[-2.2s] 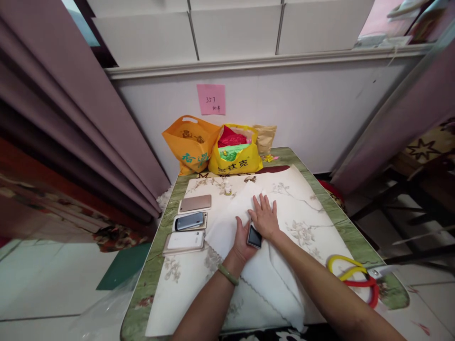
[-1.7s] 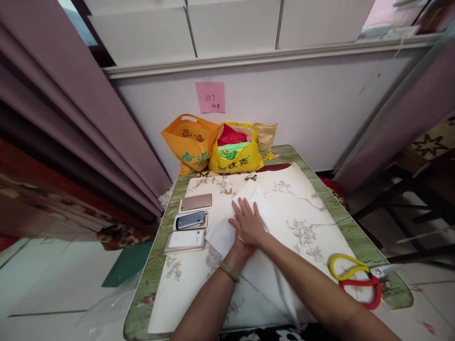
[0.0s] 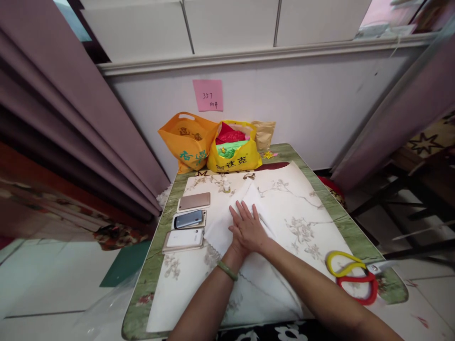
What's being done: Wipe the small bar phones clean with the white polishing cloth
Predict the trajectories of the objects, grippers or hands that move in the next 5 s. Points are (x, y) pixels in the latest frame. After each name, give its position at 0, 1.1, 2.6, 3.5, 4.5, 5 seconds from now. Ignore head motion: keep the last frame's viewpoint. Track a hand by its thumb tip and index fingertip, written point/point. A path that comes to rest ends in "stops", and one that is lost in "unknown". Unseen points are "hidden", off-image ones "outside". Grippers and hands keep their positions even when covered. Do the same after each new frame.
white polishing cloth: (256, 259) (257, 255) (263, 243) (265, 251) (259, 259) (261, 259)
left hand: (235, 215)/(242, 204) (237, 213)/(254, 210) (251, 221)/(254, 209) (250, 223)/(253, 210) (239, 213)/(256, 214) (239, 212)/(258, 212)
right hand: (232, 227)/(231, 208) (263, 227)/(262, 219) (295, 251)/(303, 244) (309, 265)/(314, 268) (253, 215)/(255, 218) (250, 212)/(254, 216)

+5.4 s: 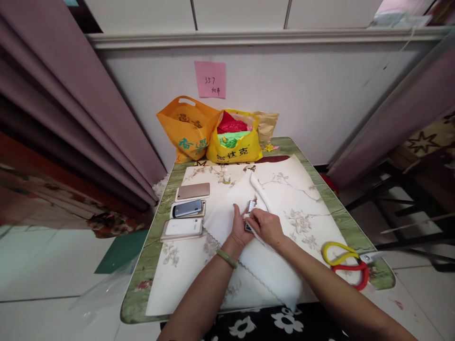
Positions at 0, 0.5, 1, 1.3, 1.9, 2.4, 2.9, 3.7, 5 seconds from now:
right hand: (247, 217)/(253, 220) (248, 206)/(253, 208) (249, 197)/(255, 199) (245, 213)/(249, 215) (244, 215)/(248, 217) (246, 213)/(250, 215) (250, 203)/(255, 205) (268, 193)/(266, 196) (253, 220)/(253, 220)

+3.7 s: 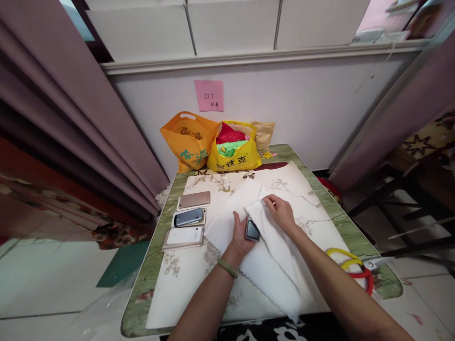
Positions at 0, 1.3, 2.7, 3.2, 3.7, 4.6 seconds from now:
small silver keypad phone: (252, 226) (250, 232) hidden (253, 237) (257, 228) (254, 222)
right hand: (267, 200)/(265, 203) (253, 228)/(253, 228) (255, 226)/(255, 224) (255, 226)/(255, 223) (265, 215)/(265, 214) (261, 222)/(257, 216)

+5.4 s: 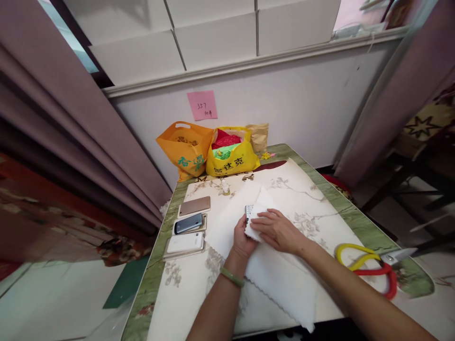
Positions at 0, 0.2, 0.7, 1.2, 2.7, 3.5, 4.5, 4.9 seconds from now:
small silver keypad phone: (251, 218) (252, 227) (254, 221) (255, 223) (250, 221) (252, 218) (260, 219) (257, 215)
white polishing cloth: (264, 261) (266, 261) (266, 257) (267, 257) (266, 259) (266, 257) (268, 258) (272, 254)
left hand: (249, 215)/(257, 212) (249, 215)/(255, 211) (249, 214)/(253, 210) (249, 213)/(256, 210) (242, 212)/(254, 212) (247, 213)/(250, 211) (260, 216)/(257, 210) (253, 214)/(250, 210)
right hand: (262, 235)/(251, 229) (255, 224)/(248, 216) (263, 220)/(254, 212) (256, 227)/(252, 207) (257, 243)/(247, 227) (261, 222)/(262, 215) (267, 219)/(273, 223) (291, 202)/(285, 207)

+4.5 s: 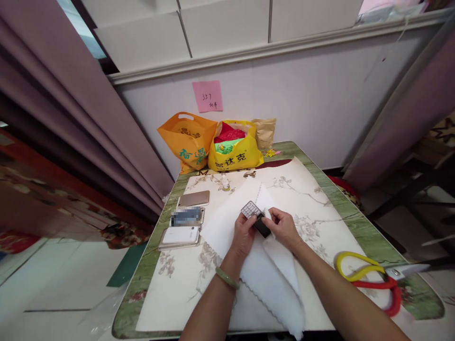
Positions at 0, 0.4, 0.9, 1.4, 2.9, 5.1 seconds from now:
small silver keypad phone: (256, 219) (253, 214) (247, 209) (250, 209) (260, 216) (266, 215)
left hand: (256, 216)/(254, 209) (250, 212)/(247, 208) (247, 211)/(251, 207) (252, 213)/(254, 209) (253, 214)/(255, 215) (271, 229)/(268, 218)
right hand: (264, 219)/(270, 223) (290, 204)/(284, 209) (260, 217)/(266, 203) (264, 214)/(266, 211) (281, 201)/(283, 215) (273, 206)/(273, 215)

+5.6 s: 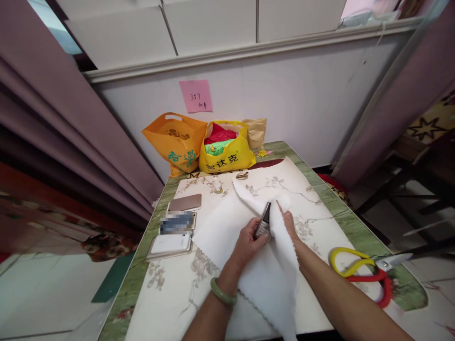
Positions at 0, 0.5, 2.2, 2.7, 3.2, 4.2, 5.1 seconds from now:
small silver keypad phone: (263, 222) (262, 225) (267, 217) (264, 217) (266, 226) (260, 228) (246, 209)
white polishing cloth: (261, 259) (259, 260) (270, 257) (270, 259) (270, 261) (268, 264) (262, 267)
left hand: (269, 235)/(269, 223) (261, 227)/(265, 227) (271, 231)/(267, 234) (266, 223)/(264, 224) (266, 244)/(264, 244) (265, 235)/(263, 238) (249, 208)/(242, 207)
right hand: (274, 204)/(276, 216) (268, 205)/(261, 220) (272, 201)/(264, 211) (264, 208)/(263, 212) unknown

